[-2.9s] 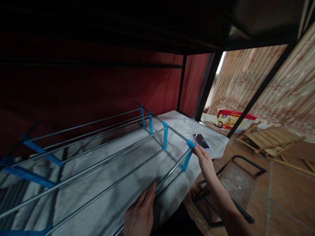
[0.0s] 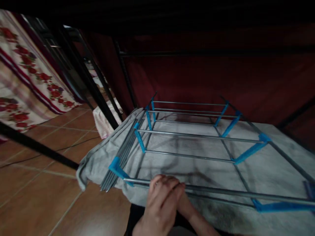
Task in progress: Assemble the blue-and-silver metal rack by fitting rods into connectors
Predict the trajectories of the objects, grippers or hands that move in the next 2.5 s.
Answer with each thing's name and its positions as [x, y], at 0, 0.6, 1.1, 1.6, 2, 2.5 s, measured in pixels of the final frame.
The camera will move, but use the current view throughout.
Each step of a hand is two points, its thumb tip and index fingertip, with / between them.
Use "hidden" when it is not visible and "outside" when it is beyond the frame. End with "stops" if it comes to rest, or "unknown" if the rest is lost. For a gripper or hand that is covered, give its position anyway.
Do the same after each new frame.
silver metal rod: [217, 191] [199, 188] [198, 188] [195, 191] [194, 188] [195, 188]
left hand: [174, 196]/[184, 186] [129, 180]/[129, 173] [128, 179]/[128, 169] [128, 178]/[125, 166] [126, 177]/[119, 163] [115, 180]/[116, 159]

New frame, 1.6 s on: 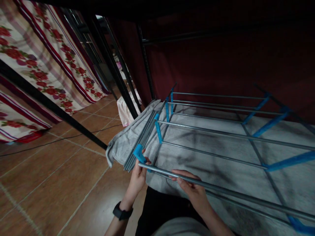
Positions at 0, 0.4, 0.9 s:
left hand: [148, 162]/[145, 152] [147, 162]/[140, 148] [138, 162]/[139, 144]

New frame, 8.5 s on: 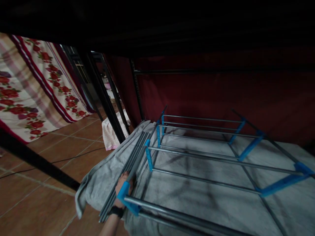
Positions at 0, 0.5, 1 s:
silver metal rod: [133, 170] [148, 153] [163, 134]

